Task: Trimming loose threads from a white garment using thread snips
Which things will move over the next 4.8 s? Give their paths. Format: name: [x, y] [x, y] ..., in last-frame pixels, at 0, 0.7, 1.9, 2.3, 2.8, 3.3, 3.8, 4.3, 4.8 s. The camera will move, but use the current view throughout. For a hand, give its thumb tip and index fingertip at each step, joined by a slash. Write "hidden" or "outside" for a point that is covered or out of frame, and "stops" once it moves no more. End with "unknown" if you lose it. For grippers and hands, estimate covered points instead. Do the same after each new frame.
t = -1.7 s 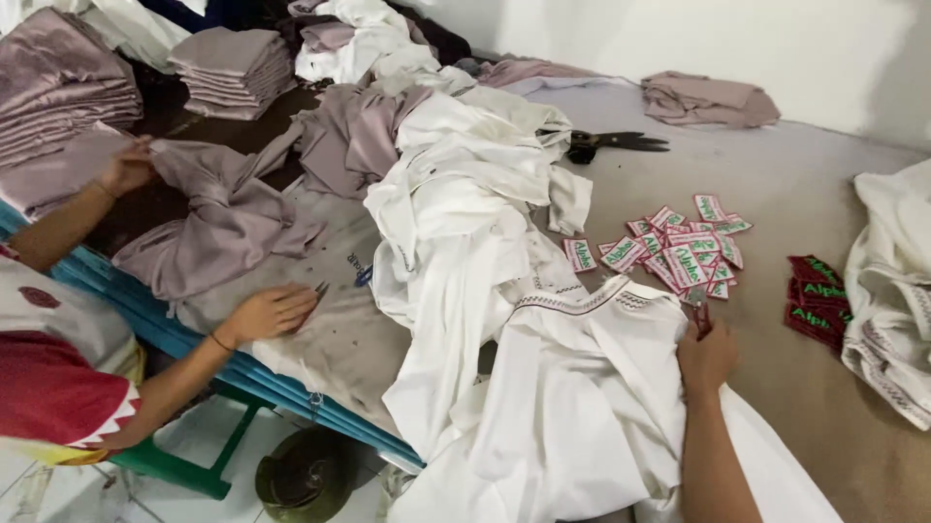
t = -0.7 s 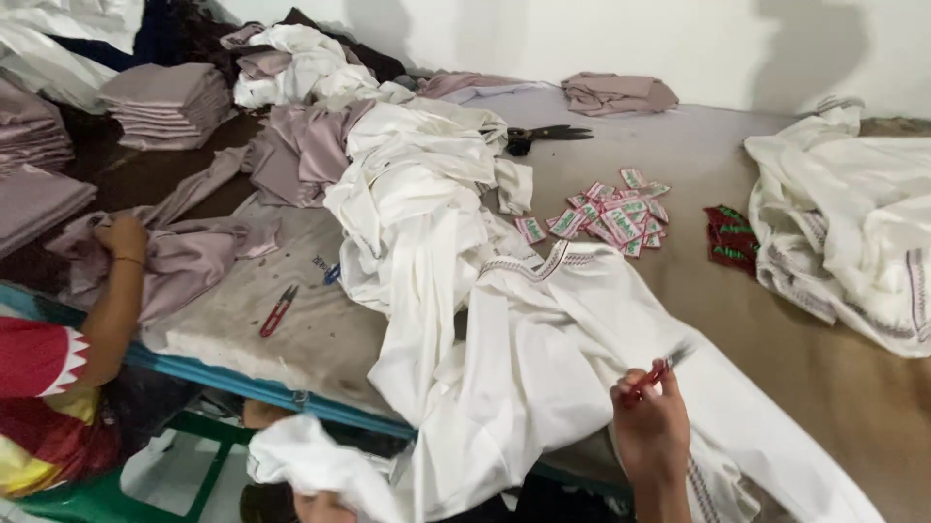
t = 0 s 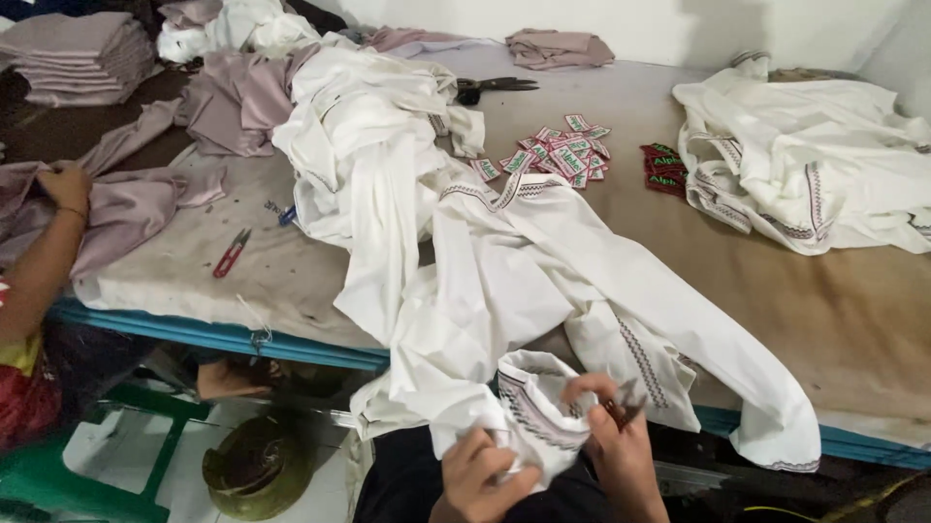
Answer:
white shirt with embroidered trim: [516, 298] [523, 317] [510, 315] [511, 313] [508, 308] [514, 310] [513, 302] stops
red thread snips: [623, 408] [626, 522] [582, 466] [545, 500] [527, 499] [542, 496] [550, 457] [537, 444] [532, 439]
left hand: [534, 457]/[534, 466] [528, 479]/[516, 474] [410, 444]/[418, 450] [489, 479]/[487, 467] [499, 463]/[495, 456] [494, 432]/[504, 439] [460, 446]/[464, 450] [491, 470]/[491, 483] [502, 464]/[504, 470]
right hand: [585, 410]/[565, 393] [578, 491]/[611, 512] [552, 446]/[575, 473] [523, 463]/[535, 457] [553, 486]/[521, 462] [542, 458]/[536, 453] [548, 457]/[545, 420] [530, 455]/[541, 432] [524, 453]/[541, 435]

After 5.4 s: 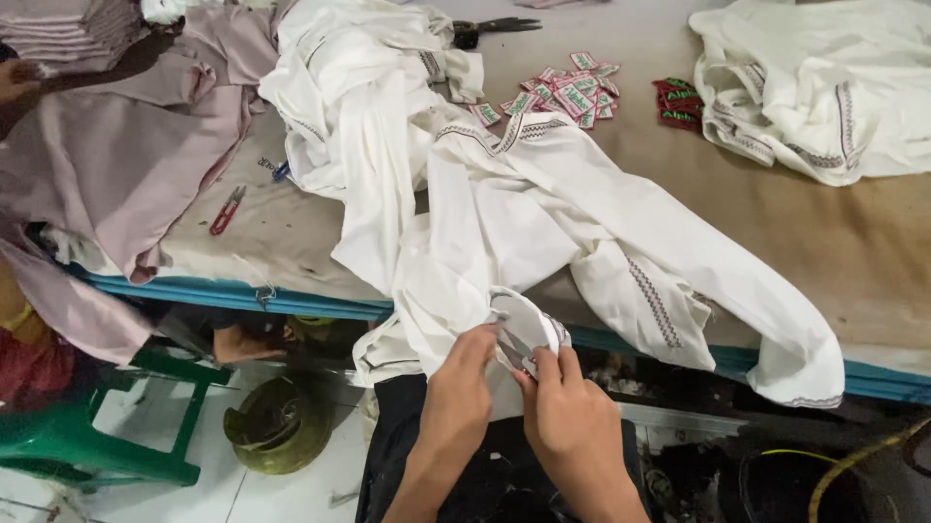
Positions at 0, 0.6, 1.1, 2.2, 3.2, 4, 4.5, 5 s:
white shirt with embroidered trim: [512, 225] [505, 228] [492, 229] [527, 234] [510, 247] [505, 249] [501, 250] [494, 243]
red thread snips: [528, 366] [533, 361] [527, 363] [601, 400] [547, 423] [577, 408] [594, 406] [587, 432]
left hand: [482, 369]/[503, 344] [450, 362]/[449, 363] [497, 402]/[504, 413] [457, 370]/[465, 378] [476, 373]/[482, 377] [472, 384]/[488, 372] [484, 394]/[477, 394] [471, 374]/[472, 388]
right hand: [518, 381]/[537, 368] [531, 373]/[540, 349] [537, 369]/[541, 357] [556, 374]/[574, 348] [548, 402]/[534, 366] [548, 384]/[551, 354] [564, 383]/[543, 370] [538, 405]/[540, 402]

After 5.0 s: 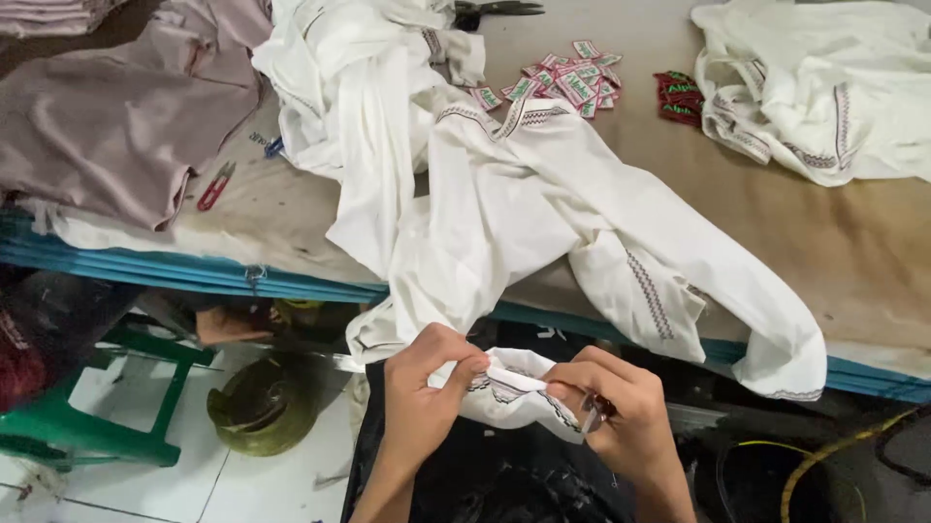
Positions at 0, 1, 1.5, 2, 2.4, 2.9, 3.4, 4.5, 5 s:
red thread snips: [598, 411] [623, 396] [663, 383] [643, 389] [641, 375] [601, 352] [545, 366] [564, 357] [578, 365]
left hand: [482, 351]/[482, 365] [492, 358]/[486, 350] [436, 337]/[456, 348] [524, 359]/[524, 368] [493, 356]/[496, 374] [492, 347]/[498, 358] [506, 353]/[513, 365] [523, 370]/[529, 373] [485, 355]/[498, 363]
right hand: [548, 384]/[551, 381] [576, 371]/[573, 373] [616, 363]/[606, 367] [594, 369]/[586, 370] [593, 358]/[588, 360] [578, 359]/[597, 336] [541, 386]/[563, 378] [551, 369]/[572, 357] [545, 362]/[575, 367]

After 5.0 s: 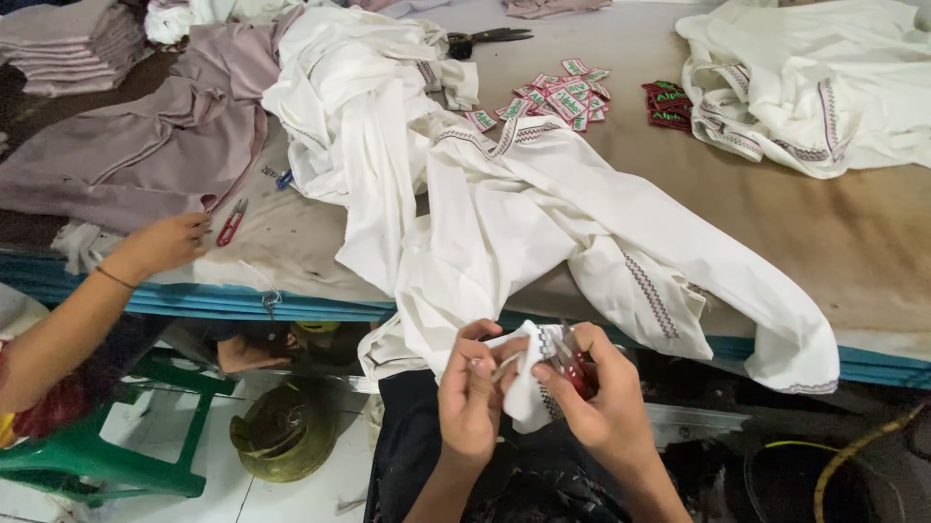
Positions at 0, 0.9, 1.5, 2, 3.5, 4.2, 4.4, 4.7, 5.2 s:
white shirt with embroidered trim: [509, 232] [514, 229] [512, 232] [509, 232] [501, 241] [517, 244] [528, 243] [530, 263] [516, 384]
red thread snips: [572, 366] [590, 386] [567, 391] [557, 387] hidden [650, 246] [683, 212] [667, 253] [639, 327]
left hand: [482, 360]/[495, 368] [524, 375]/[524, 358] [506, 371]/[501, 367] [510, 375]/[506, 370] [187, 413]/[165, 404] [405, 318]/[368, 292] [420, 316]/[402, 306] [276, 349]/[280, 320] [405, 449]/[401, 423]
right hand: [540, 365]/[569, 368] [551, 379]/[583, 395] [541, 394]/[551, 384] [542, 384]/[552, 389] [636, 346]/[640, 339] [636, 254]/[652, 230] [684, 211]/[685, 203] unknown

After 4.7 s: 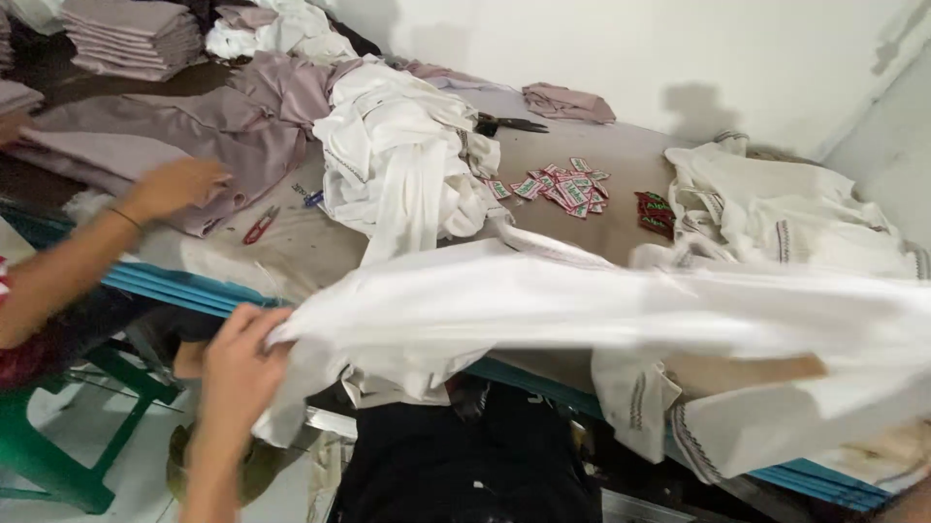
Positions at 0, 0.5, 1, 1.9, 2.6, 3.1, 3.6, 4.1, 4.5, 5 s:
white shirt with embroidered trim: [538, 312] [501, 426] [470, 440] [489, 427] [492, 430] [506, 443] stops
red thread snips: [646, 332] [618, 393] [579, 475] [651, 436] [629, 422] [607, 418] [582, 420] [553, 444] [546, 444] [537, 435]
left hand: [285, 346]/[298, 318] [384, 473]/[383, 447] [560, 518]/[533, 474] [552, 439]/[545, 419] [572, 448]/[580, 433] [537, 431]/[536, 439] [524, 409]/[526, 423] [530, 411]/[537, 425] [533, 416]/[537, 429] [524, 409]/[528, 422]

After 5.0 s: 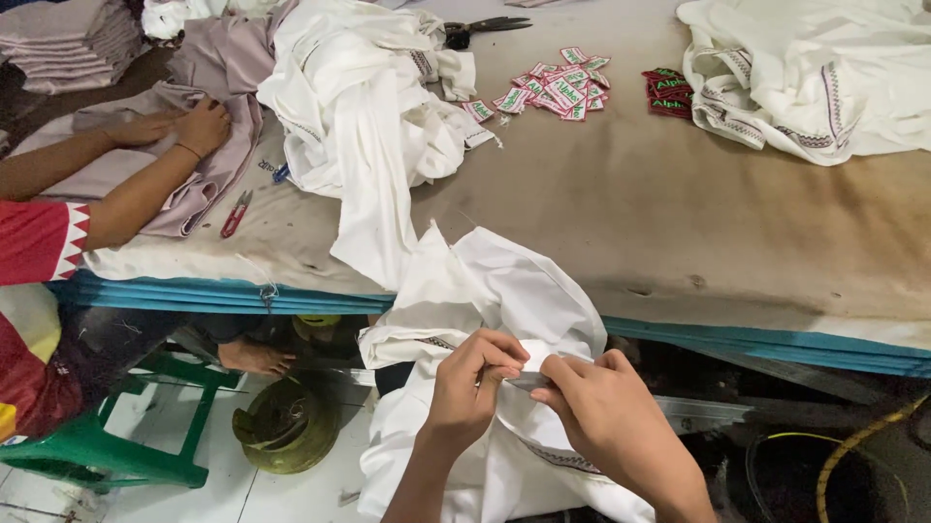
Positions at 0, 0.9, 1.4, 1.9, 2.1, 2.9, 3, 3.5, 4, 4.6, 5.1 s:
white shirt with embroidered trim: [495, 389] [483, 371] [495, 381] stops
red thread snips: [532, 379] [570, 375] [566, 376] [584, 357] [582, 341] [581, 343] [581, 343] [586, 358] [586, 354] [547, 370] [536, 375]
left hand: [507, 359]/[513, 372] [483, 351]/[492, 363] [387, 327]/[408, 331] [513, 365]/[512, 376] [496, 350]/[484, 379] [482, 356]/[495, 350] [495, 362]/[502, 344] [490, 354]/[503, 359] [486, 360]/[497, 366] [487, 346]/[499, 353] [502, 360]/[513, 369]
right hand: [537, 389]/[556, 394] [519, 377]/[537, 358] [531, 378]/[528, 371] [549, 353]/[551, 375] [545, 344]/[555, 370] [542, 348]/[556, 375] [542, 348]/[555, 375] [548, 357]/[563, 385] [549, 352]/[562, 378] [555, 382]/[571, 379] [550, 380]/[565, 391]

